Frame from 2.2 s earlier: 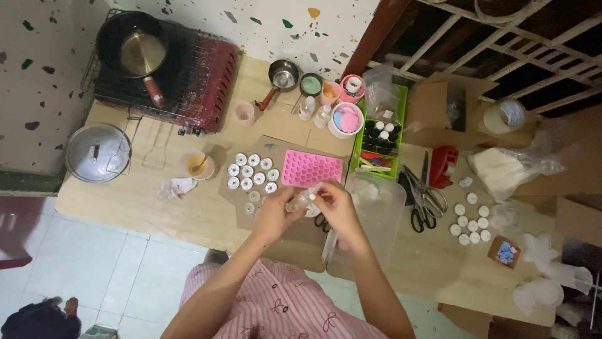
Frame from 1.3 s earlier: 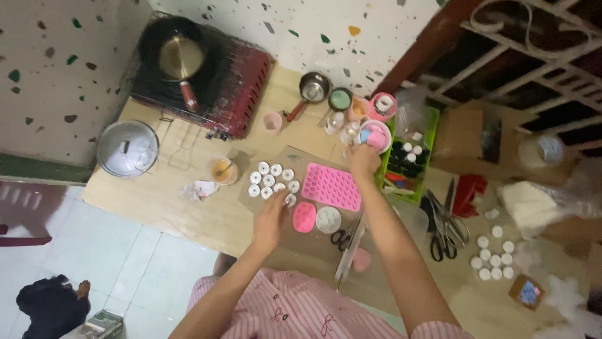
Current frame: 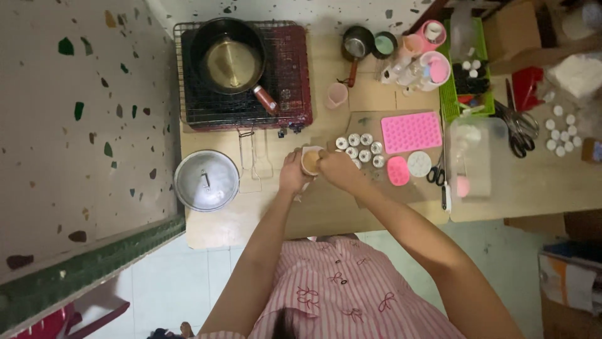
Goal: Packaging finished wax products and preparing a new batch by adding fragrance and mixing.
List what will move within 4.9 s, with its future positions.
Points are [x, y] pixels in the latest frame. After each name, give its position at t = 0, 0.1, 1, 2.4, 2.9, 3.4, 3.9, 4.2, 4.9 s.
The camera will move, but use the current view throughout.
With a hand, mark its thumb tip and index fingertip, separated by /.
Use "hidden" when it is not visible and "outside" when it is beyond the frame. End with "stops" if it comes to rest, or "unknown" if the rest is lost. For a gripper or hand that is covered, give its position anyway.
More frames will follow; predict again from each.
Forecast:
translucent pouring cup of yellow wax: [311, 160] [312, 160] [312, 159] [330, 153] [379, 152] [409, 154] [422, 155] stops
thin metal stirring spoon: [317, 161] [315, 159] [314, 159] hidden [428, 161] [473, 168] [528, 177] [549, 167] [545, 174]
left hand: [315, 180]/[305, 150] [314, 180]/[305, 149] [313, 178]/[304, 147] [334, 173]/[319, 141] [366, 179]/[357, 135] [387, 179]/[379, 134] [396, 181]/[390, 133] [396, 180]/[386, 132] [393, 178]/[386, 130]
right hand: [324, 167]/[322, 164] [323, 165]/[321, 163] [323, 164]/[324, 161] [331, 165]/[331, 159] [389, 167]/[388, 158] [417, 169]/[423, 164] [437, 166]/[441, 162] [440, 164]/[441, 156] [437, 165]/[437, 155]

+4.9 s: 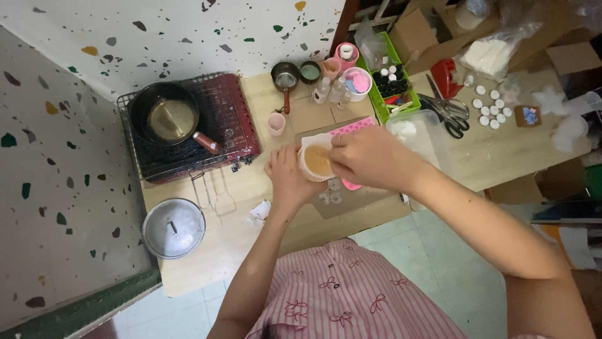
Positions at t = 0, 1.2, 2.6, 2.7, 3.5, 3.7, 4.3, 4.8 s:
thin metal stirring spoon: [325, 156] [324, 155] [322, 170] hidden hidden hidden hidden hidden
right hand: [332, 166]/[331, 158] [333, 167]/[333, 163] [332, 173]/[337, 167] [333, 172]/[337, 166] [328, 175]/[333, 168] [328, 175]/[331, 169] [331, 180]/[332, 171] [332, 180]/[334, 172]

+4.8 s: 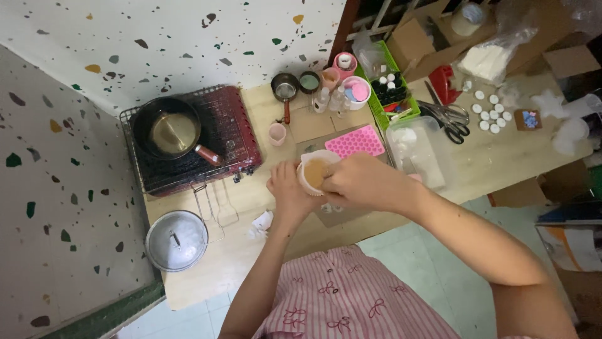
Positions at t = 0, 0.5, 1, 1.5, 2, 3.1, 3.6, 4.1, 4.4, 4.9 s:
right hand: [332, 190]/[334, 182] [330, 195]/[332, 185] [329, 188]/[330, 179] [328, 186]/[335, 181] [331, 183]/[335, 177] [326, 181]/[329, 177] [326, 183]/[328, 177] [322, 181]/[327, 175] [323, 183]/[329, 178] [326, 185]/[330, 177]

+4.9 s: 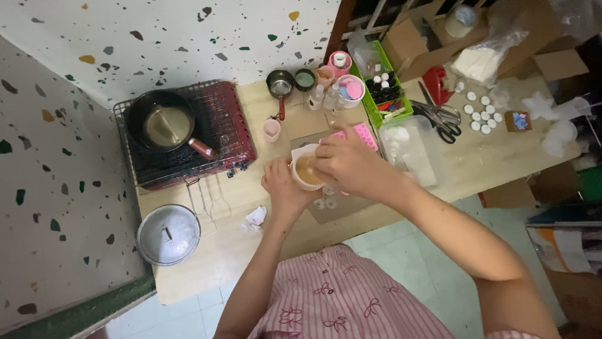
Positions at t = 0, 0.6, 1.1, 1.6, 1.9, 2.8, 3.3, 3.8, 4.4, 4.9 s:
translucent pouring cup of yellow wax: [309, 168] [318, 169] [318, 172] [319, 173] [320, 172] [316, 169] [313, 167] [291, 155] [230, 170] [235, 173]
thin metal stirring spoon: [311, 169] [317, 176] [321, 182] [327, 170] [326, 177] [323, 176] [324, 173] [360, 172] [292, 133] [275, 135]
left hand: [323, 193]/[295, 158] [327, 196]/[301, 160] [326, 201]/[302, 162] [323, 201]/[309, 159] [323, 200]/[310, 159] [323, 196]/[306, 155] [321, 193]/[300, 157] [302, 179]/[278, 148] [255, 182]/[224, 163] [264, 180]/[229, 161]
right hand: [320, 182]/[325, 174] [330, 191]/[334, 185] [329, 184]/[324, 173] [330, 178]/[330, 171] [331, 180]/[332, 172] [328, 172]/[332, 168] [335, 177]/[335, 169] [369, 183]/[367, 174] [308, 141]/[307, 143] [293, 144]/[292, 142]

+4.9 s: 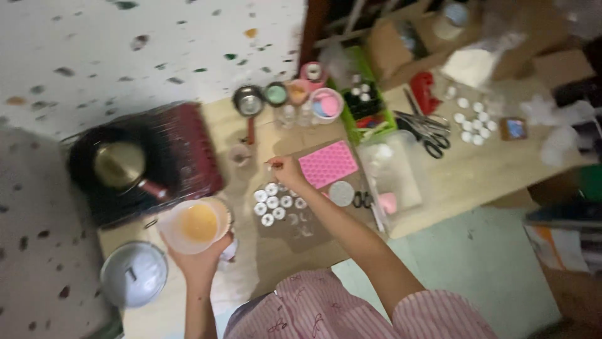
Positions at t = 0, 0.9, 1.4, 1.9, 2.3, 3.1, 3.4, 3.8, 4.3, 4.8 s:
translucent pouring cup of yellow wax: [196, 225] [217, 210] [222, 210] [247, 207] [286, 195] [294, 205] [293, 207] [293, 209] [291, 208] [288, 208]
black handheld milk frother: [406, 123] [415, 122] [425, 128] [438, 179] [416, 208] [285, 244] [280, 242] [288, 240] [288, 242] [293, 245]
left hand: [228, 230]/[190, 211] [254, 213]/[232, 202] [257, 217]/[231, 199] [273, 218]/[243, 190] [296, 218]/[270, 193] [299, 233]/[272, 198] [303, 237]/[272, 201] [301, 237]/[271, 200] [299, 235]/[269, 199] [295, 232]/[265, 198]
right hand: [276, 166]/[275, 162] [421, 134]/[422, 125] [427, 144]/[434, 134] [441, 184]/[427, 174] [423, 223]/[421, 184] [328, 245]/[322, 234] [328, 242]/[334, 242] [333, 241]/[331, 238] [329, 239]/[327, 236] [332, 238]/[329, 227]

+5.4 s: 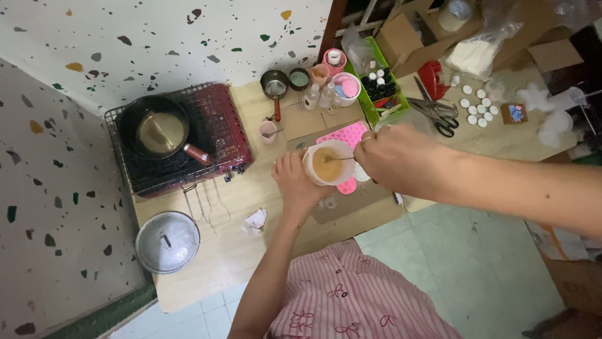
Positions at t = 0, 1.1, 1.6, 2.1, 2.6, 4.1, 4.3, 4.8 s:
black handheld milk frother: [359, 158] [376, 192] [380, 194] [382, 193] [383, 193] [374, 194] [371, 192] [372, 183]
left hand: [337, 186]/[307, 150] [334, 181]/[301, 151] [326, 172]/[299, 149] [324, 171]/[298, 148] [325, 171]/[297, 148] [329, 173]/[298, 150] [331, 176]/[300, 150] [333, 180]/[304, 153]
right hand: [382, 166]/[378, 153] [368, 202]/[375, 174] [370, 201]/[381, 178] [372, 199]/[383, 177] [372, 199]/[384, 176] [362, 201]/[373, 177] [360, 199]/[371, 176] [358, 189]/[371, 167]

